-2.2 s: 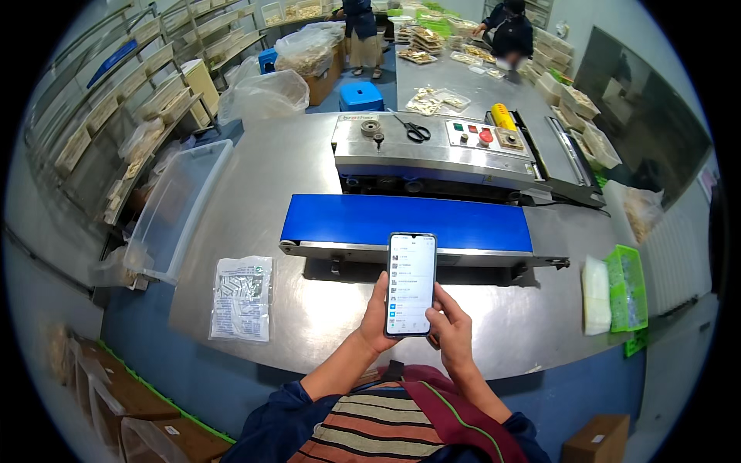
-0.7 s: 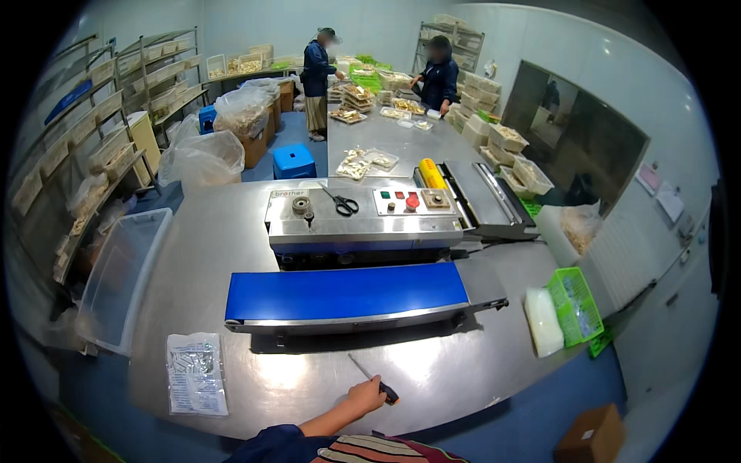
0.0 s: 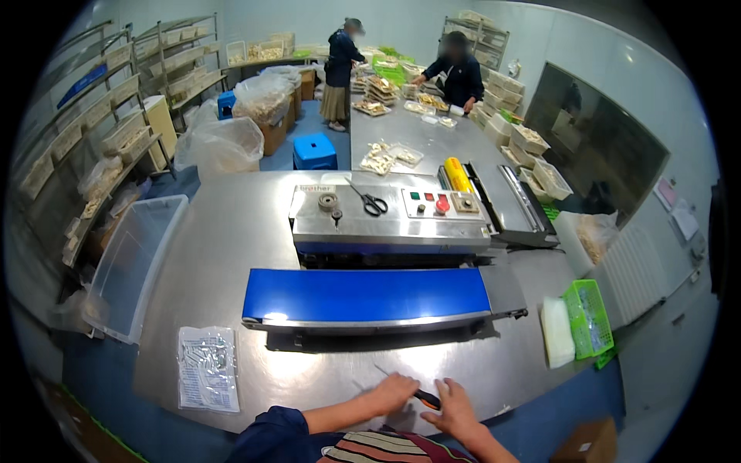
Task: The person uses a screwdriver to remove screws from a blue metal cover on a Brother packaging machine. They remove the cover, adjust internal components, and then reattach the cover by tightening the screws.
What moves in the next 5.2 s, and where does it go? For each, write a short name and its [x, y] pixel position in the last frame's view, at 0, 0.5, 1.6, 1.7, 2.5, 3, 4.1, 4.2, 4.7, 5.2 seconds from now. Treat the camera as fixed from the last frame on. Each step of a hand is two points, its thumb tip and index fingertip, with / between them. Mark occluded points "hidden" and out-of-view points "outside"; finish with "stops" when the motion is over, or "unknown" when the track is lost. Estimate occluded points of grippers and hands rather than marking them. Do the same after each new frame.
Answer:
black and orange screwdriver: [417, 392] [480, 395] [484, 389] [484, 390] [497, 216] [482, 207] [481, 208] [481, 207] stops
black-handled scissors: [368, 200] [381, 204] [393, 195] stops
left hand: [412, 395]/[414, 390] [378, 208]/[388, 193] [363, 197]/[351, 190] [371, 197]/[360, 187] [481, 236]/[477, 235] [473, 224]/[471, 225] stops
right hand: [423, 412]/[436, 384] [469, 407]/[473, 407] [477, 401]/[480, 398] [479, 403]/[481, 400] [507, 201]/[509, 196] [488, 193]/[495, 185] [488, 198]/[488, 190] [487, 199]/[486, 190] [485, 197]/[485, 184] [492, 201]/[490, 185]

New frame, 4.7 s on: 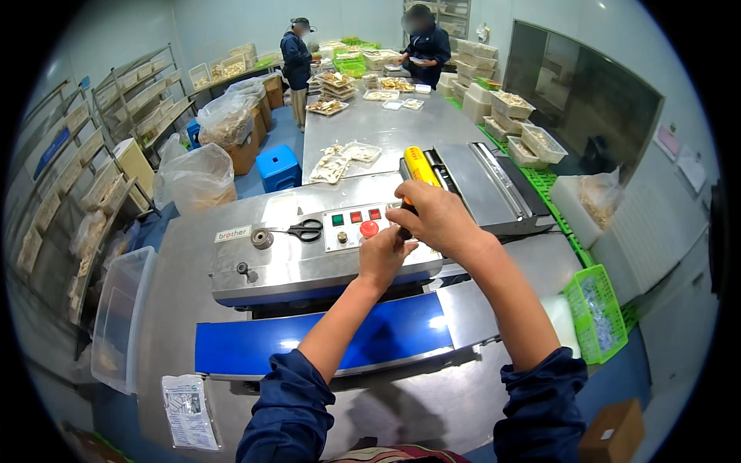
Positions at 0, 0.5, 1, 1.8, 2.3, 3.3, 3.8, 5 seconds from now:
black and orange screwdriver: [406, 225] [400, 226] [416, 223] [403, 223] [409, 230] [531, 313] [522, 318] [333, 330]
left hand: [412, 245]/[406, 235] [413, 247]/[407, 239] [412, 249]/[408, 241] [410, 250]/[403, 244] [407, 250]/[406, 243] [405, 254]/[398, 256] [323, 222]/[317, 220] [320, 348]/[319, 339]
right hand: [402, 216]/[402, 196] [411, 222]/[405, 200] [405, 216]/[413, 192] [404, 219]/[402, 196] [411, 218]/[408, 198] [544, 325]/[537, 324] [537, 332]/[529, 330] [320, 326]/[332, 297]

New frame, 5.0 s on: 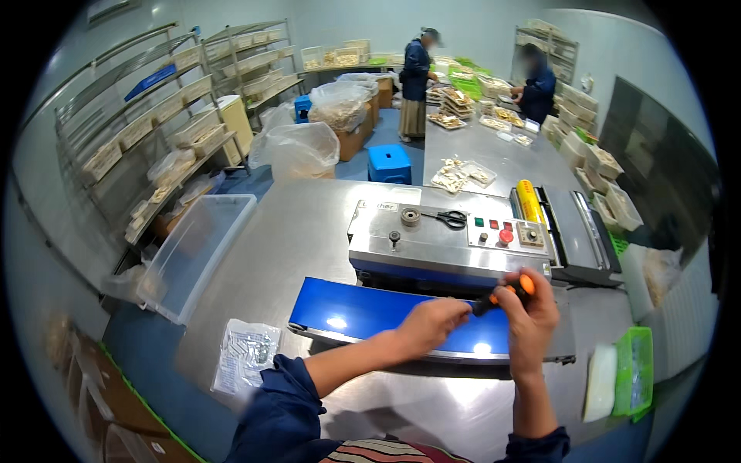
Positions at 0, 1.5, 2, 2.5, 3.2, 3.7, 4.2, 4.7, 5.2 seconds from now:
black and orange screwdriver: [492, 301] [401, 218] [400, 221] [398, 218] [398, 218] [399, 227] [391, 223] [502, 249] [541, 359]
left hand: [462, 320]/[464, 311] [405, 236]/[403, 231] [406, 243]/[401, 238] [404, 243]/[400, 239] [400, 242]/[400, 237] [403, 243]/[404, 236] [397, 258]/[387, 252] [398, 252]/[393, 254] [383, 240]/[381, 240]
right hand: [499, 290]/[513, 269] [392, 207]/[401, 188] [387, 213]/[392, 194] [391, 220]/[396, 199] [386, 222]/[389, 198] [392, 222]/[394, 197] [399, 225]/[391, 207] [517, 266]/[531, 252] [550, 382]/[558, 379]

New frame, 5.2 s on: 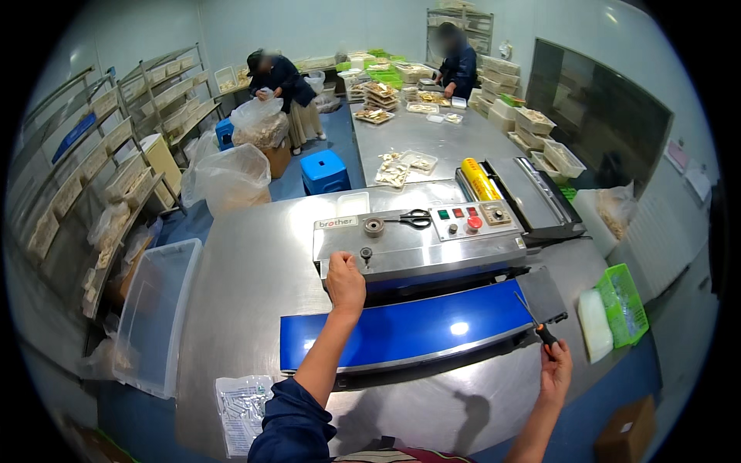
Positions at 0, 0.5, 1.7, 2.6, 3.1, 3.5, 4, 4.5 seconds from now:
black and orange screwdriver: [540, 326] [551, 341] [563, 236] [467, 358] [402, 336] [391, 322] stops
long metal machine cover: [425, 270] [425, 270] [396, 293] [247, 294] [242, 287] stops
left hand: [354, 257]/[351, 258] [418, 217]/[415, 217] [272, 324]/[276, 326] [223, 344]/[224, 346] [306, 318]/[312, 314] [392, 311]/[393, 320] [391, 309]/[393, 318] [382, 307]/[392, 312]
right hand: [556, 344]/[561, 339] [565, 359]/[563, 356] [531, 256]/[536, 236] [461, 376]/[461, 374] [400, 350]/[408, 334] [392, 340]/[398, 323] [392, 338]/[397, 321] [384, 346]/[391, 326]

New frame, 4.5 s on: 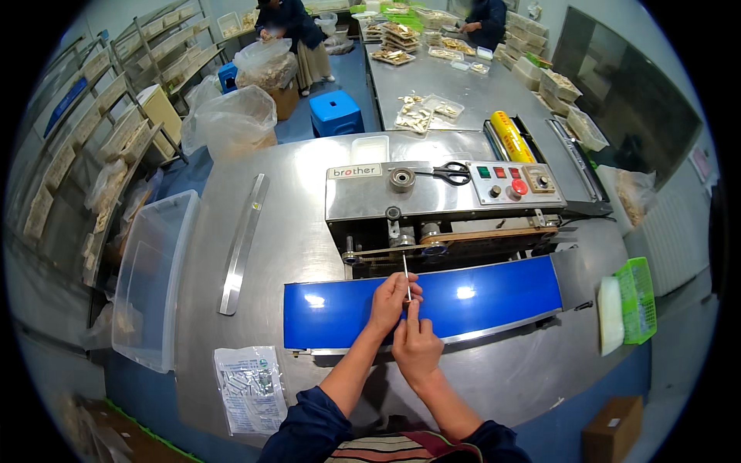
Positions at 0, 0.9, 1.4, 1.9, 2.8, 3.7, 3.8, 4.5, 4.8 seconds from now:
black and orange screwdriver: [409, 294] [411, 298] [411, 302] [416, 298] [413, 301] [416, 306] [417, 305] [424, 297] [422, 299]
left hand: [404, 275]/[415, 280] [412, 280]/[418, 282] [409, 294]/[411, 294] [423, 303]/[421, 299] [412, 298]/[418, 284] [419, 291]/[420, 286] [418, 290]/[420, 285] [422, 296]/[426, 286] [406, 268]/[402, 258]
right hand: [405, 322]/[415, 300] [404, 331]/[407, 324] [408, 330]/[420, 314] [417, 332]/[426, 316] [424, 325]/[419, 316] [418, 341]/[429, 322] [422, 337]/[424, 323] [423, 332]/[438, 311] [431, 331]/[432, 304]

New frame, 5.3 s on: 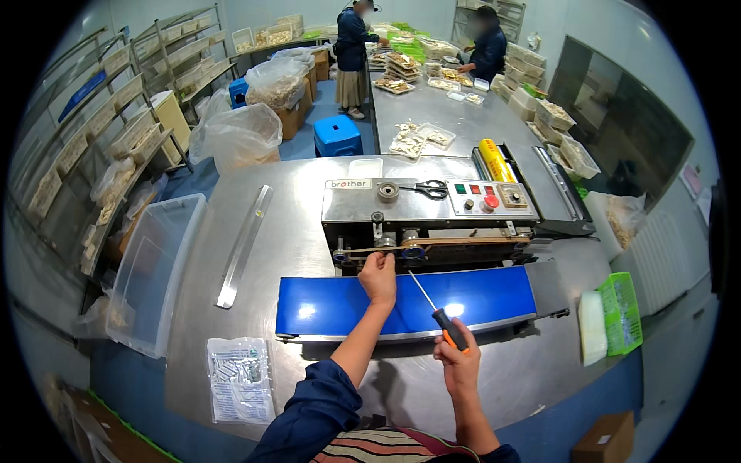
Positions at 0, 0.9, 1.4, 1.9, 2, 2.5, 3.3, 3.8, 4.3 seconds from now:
black and orange screwdriver: [440, 315] [456, 323] [470, 368] [437, 314] [440, 309] [460, 237] [316, 303] [325, 266] [332, 240]
small round metal part: [383, 253] [383, 255] [396, 272] [417, 302] [419, 300] hidden hidden hidden hidden
left hand: [390, 255]/[384, 254] [384, 251]/[391, 258] [393, 269]/[401, 273] [415, 302]/[419, 302] [416, 302]/[418, 301] [382, 314]/[380, 310] [326, 308]/[334, 314] [338, 245]/[317, 248] [346, 247]/[327, 245]
right hand: [441, 344]/[452, 320] [471, 349]/[469, 331] [491, 323]/[481, 330] [425, 301]/[424, 300] [429, 294]/[427, 294] [443, 188]/[447, 189] [363, 379]/[356, 368] [430, 362]/[432, 359] [411, 346]/[411, 345]

